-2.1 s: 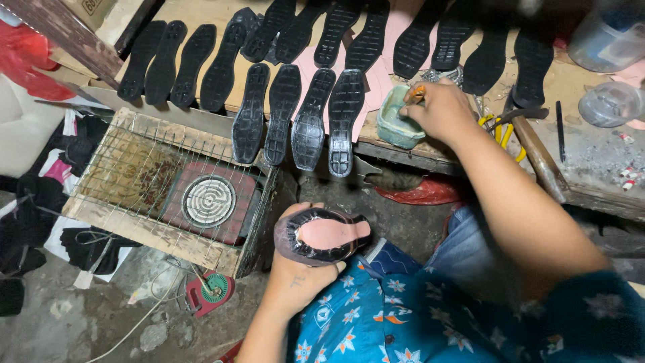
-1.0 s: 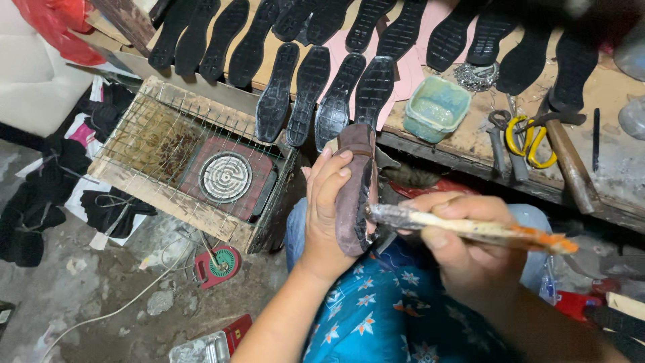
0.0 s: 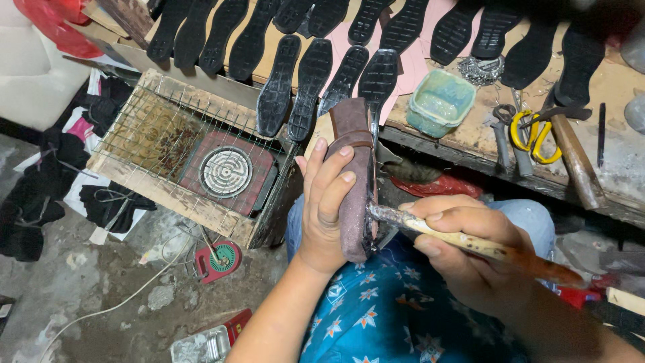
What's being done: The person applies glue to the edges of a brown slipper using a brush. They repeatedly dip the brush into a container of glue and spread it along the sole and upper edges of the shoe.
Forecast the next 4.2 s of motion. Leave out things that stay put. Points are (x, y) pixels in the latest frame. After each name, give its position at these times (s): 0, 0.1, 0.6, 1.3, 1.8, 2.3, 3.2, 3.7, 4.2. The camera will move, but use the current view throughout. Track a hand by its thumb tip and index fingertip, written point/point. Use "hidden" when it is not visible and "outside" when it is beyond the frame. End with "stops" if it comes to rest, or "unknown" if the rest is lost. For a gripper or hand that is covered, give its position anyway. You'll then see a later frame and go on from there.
wooden glue brush with orange end: (474, 244) (473, 246) (465, 263) (470, 263) (466, 266) (476, 257) (460, 260) (463, 255) (463, 249)
brown slipper with pink underside: (354, 179) (353, 179) (351, 178) (350, 180) (351, 181) (369, 208) stops
left hand: (384, 212)/(350, 179) (383, 206)/(349, 177) (365, 196)/(347, 174) (365, 200)/(350, 172) (371, 206)/(350, 167) (388, 226)/(364, 171) (386, 221)/(361, 173) (391, 225)/(372, 179) (389, 237)/(375, 181)
right hand: (424, 243)/(441, 218) (425, 244)/(442, 219) (417, 267)/(435, 238) (425, 263)/(436, 235) (421, 269)/(431, 241) (430, 255)/(445, 230) (417, 255)/(428, 232) (417, 253)/(431, 233) (422, 248)/(432, 227)

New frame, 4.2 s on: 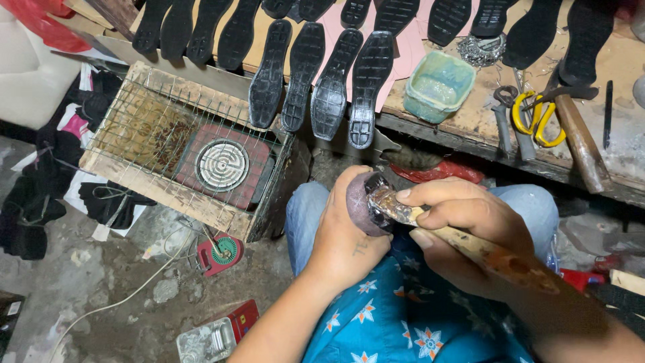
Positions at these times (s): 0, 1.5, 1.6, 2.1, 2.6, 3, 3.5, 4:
wooden glue brush with orange end: (462, 241) (467, 244) (471, 233) (522, 161) (433, 231) (545, 104) (478, 107) (469, 111)
brown slipper with pink underside: (370, 203) (366, 204) (367, 204) (352, 186) (353, 187) (347, 209) (331, 210) (344, 181)
left hand: (387, 229)/(371, 172) (393, 238)/(379, 178) (394, 241)/(371, 175) (343, 209)/(329, 132) (316, 151)/(354, 148) (313, 167)/(359, 163) (298, 166)/(349, 151) (301, 137)/(365, 119)
right hand: (419, 240)/(429, 219) (419, 239)/(427, 226) (426, 230)/(436, 212) (475, 177)/(481, 161) (397, 245)/(403, 228) (506, 99)/(526, 87) (462, 113)/(490, 84) (472, 105)/(479, 80)

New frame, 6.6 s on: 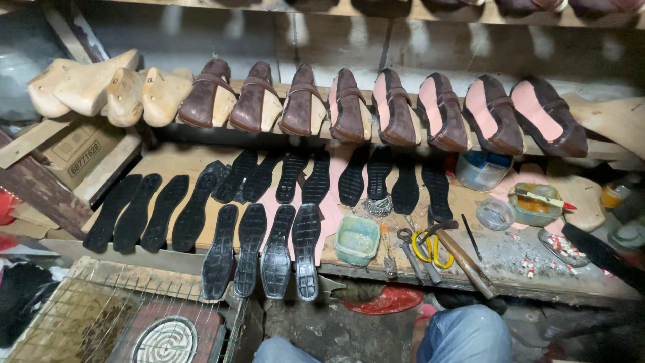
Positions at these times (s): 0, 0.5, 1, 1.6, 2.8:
wooden glue brush with orange end: (388, 254) (388, 254) (388, 254) (388, 254) (393, 227)
brown slipper with pink underside: hidden hidden (465, 195) outside outside

